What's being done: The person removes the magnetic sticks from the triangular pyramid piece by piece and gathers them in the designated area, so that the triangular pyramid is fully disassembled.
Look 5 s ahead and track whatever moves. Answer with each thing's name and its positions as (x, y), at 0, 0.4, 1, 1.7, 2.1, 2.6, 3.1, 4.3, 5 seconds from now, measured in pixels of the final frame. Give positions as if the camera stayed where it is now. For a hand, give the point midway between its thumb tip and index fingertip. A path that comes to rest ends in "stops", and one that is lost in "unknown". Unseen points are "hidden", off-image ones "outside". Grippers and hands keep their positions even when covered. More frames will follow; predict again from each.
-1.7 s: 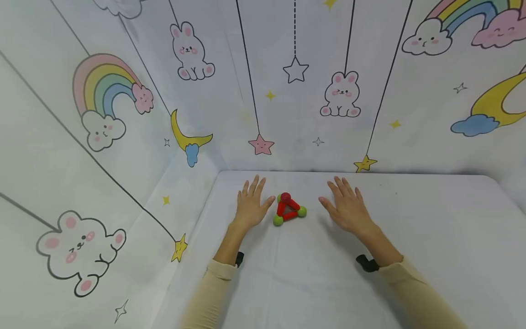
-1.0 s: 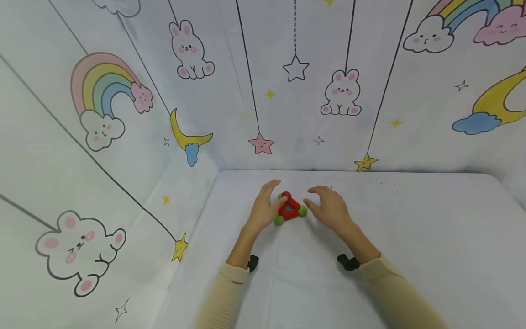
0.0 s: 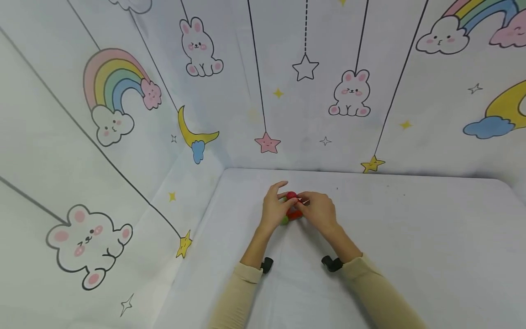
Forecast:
red and green magnetic stick structure: (293, 208) (294, 208) (293, 207) (292, 206) (295, 206) (299, 208) (301, 211) (295, 213) (312, 212)
red magnetic ball: (292, 196) (292, 196) (284, 192) (274, 192) (271, 194) (272, 201) (272, 206) stops
red magnetic stick: hidden hidden hidden (283, 194) (282, 196) (283, 200) (284, 203) (282, 203) (280, 206)
left hand: (294, 190) (295, 190) (287, 188) (276, 187) (273, 192) (273, 199) stops
right hand: (297, 200) (299, 200) (304, 199) (318, 199) (328, 202) (337, 206) (339, 212) (288, 200) (277, 205)

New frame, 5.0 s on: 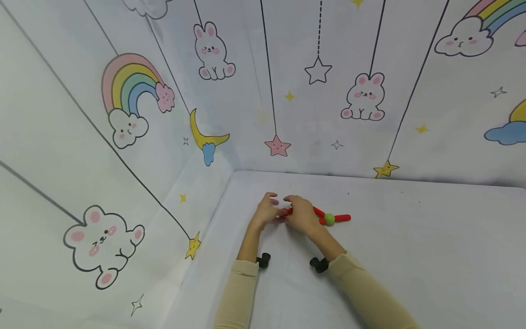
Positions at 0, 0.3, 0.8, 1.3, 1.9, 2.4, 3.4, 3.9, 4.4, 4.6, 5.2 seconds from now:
red and green magnetic stick structure: (323, 217) (324, 217) (326, 219) (330, 219) (332, 220) (314, 220) stops
red magnetic ball: (282, 212) (284, 213) (283, 214) (274, 208) (274, 197) (269, 191) stops
left hand: (283, 204) (285, 206) (284, 204) (273, 200) (271, 190) (267, 185) (265, 181) (290, 198) (298, 204) (299, 204) (295, 202)
right hand: (287, 208) (287, 210) (287, 211) (290, 209) (293, 206) (305, 204) (316, 202) (313, 204) (310, 202) stops

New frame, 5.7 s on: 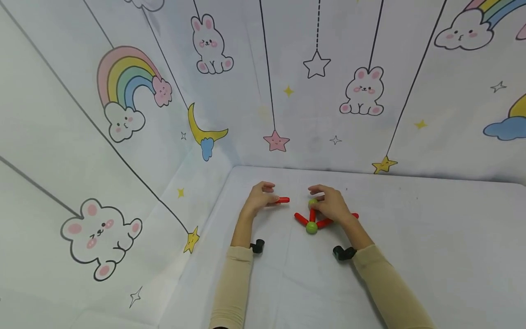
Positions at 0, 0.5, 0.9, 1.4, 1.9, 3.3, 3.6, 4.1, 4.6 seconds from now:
red magnetic stick: (282, 200) (271, 196) (264, 196) stops
red magnetic stick: (301, 218) (300, 219) (300, 219) (300, 220) (300, 220) (300, 221) (300, 220) (299, 220) (278, 203)
left hand: (278, 193) (263, 188) (257, 188) (257, 189) (259, 186) (299, 209) (300, 210) (299, 210) (276, 197)
right hand: (312, 198) (312, 198) (311, 197) (313, 194) (313, 193) (304, 220) (303, 219) (304, 219) (308, 218)

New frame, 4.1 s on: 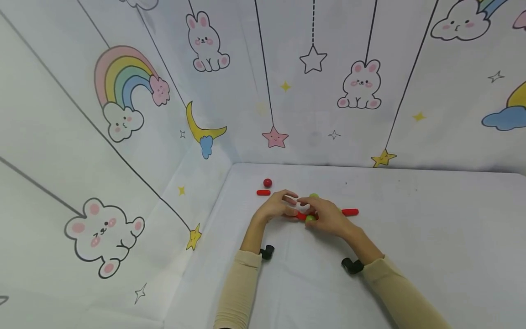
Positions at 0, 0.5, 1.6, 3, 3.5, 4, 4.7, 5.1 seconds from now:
red magnetic stick: (299, 216) (278, 199) (262, 198) hidden (259, 200) stops
left hand: (299, 206) (276, 193) (257, 193) (278, 188) (310, 205) stops
right hand: (303, 214) (308, 213) (307, 215) (313, 213) (316, 208) (315, 206) (313, 208) (312, 210)

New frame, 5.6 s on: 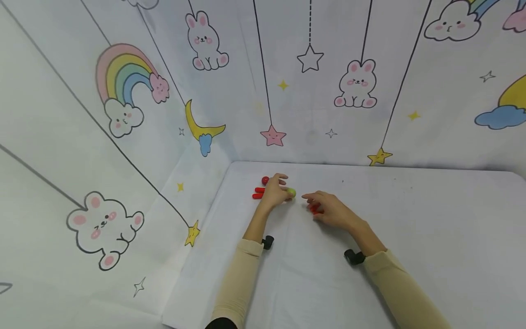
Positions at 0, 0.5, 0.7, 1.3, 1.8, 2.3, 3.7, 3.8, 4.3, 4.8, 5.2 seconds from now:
red and green magnetic stick structure: (314, 209) (315, 210) (316, 209) (317, 210) (320, 210) (331, 211) (328, 208) (328, 208) (326, 206) (324, 204) (323, 203)
green magnetic ball: (292, 192) (286, 180) stops
left hand: (292, 187) (286, 175) (285, 174) (285, 172) (285, 172) (287, 172) (317, 201) (318, 202) (318, 208) (314, 206) (309, 204)
right hand: (310, 208) (310, 209) (310, 209) (311, 209) (317, 202) (327, 202) (328, 210) (328, 210) (325, 209) (320, 209) (318, 208)

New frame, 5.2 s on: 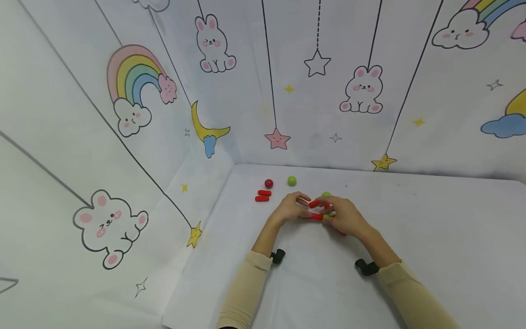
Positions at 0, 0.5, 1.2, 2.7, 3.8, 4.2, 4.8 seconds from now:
red magnetic stick: (316, 216) (316, 215) (291, 208) (262, 203) stops
left hand: (313, 208) (312, 208) (287, 200) (255, 194) (253, 189) (263, 186) (290, 191)
right hand: (321, 212) (321, 212) (325, 211) (325, 212) (325, 211) (333, 196) (332, 189)

